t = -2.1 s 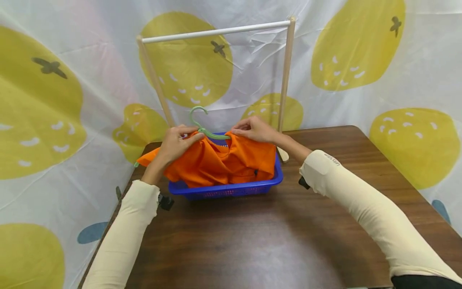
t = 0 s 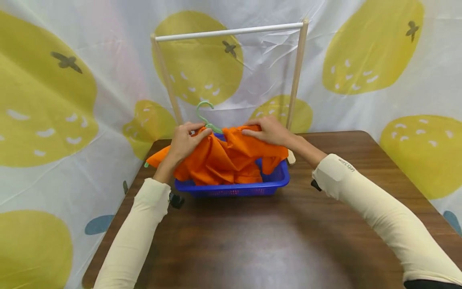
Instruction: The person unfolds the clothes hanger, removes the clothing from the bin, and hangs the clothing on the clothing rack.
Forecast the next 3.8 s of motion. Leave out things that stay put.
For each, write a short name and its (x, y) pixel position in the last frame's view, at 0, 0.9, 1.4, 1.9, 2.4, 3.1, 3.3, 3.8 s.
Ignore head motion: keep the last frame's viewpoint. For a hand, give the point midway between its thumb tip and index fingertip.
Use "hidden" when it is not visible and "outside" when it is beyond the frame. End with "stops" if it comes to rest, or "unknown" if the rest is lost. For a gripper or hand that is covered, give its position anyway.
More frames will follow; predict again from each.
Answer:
orange T-shirt: (225, 158) (228, 152) (226, 150) (225, 124) (226, 110) (227, 118) stops
green folding clothes hanger: (210, 127) (228, 120) (225, 116) (218, 70) (221, 50) (225, 59) stops
left hand: (215, 129) (200, 129) (188, 137) (182, 100) (187, 78) (186, 94) (178, 111) (189, 156)
right hand: (243, 132) (238, 126) (235, 121) (247, 113) (251, 132) (246, 154) (246, 157) (239, 161)

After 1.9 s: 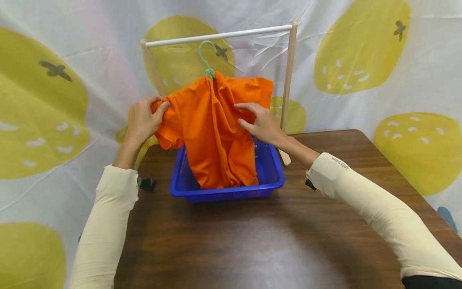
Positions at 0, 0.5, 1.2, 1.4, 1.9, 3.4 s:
orange T-shirt: (218, 127) (218, 113) (220, 120) (220, 120) (219, 120) (214, 104)
green folding clothes hanger: (210, 73) (212, 54) (217, 62) stops
left hand: (174, 105) (178, 83) (178, 98) (171, 115) (183, 160) (185, 165)
right hand: (239, 115) (245, 134) (241, 156) (241, 159) (234, 163) (223, 120)

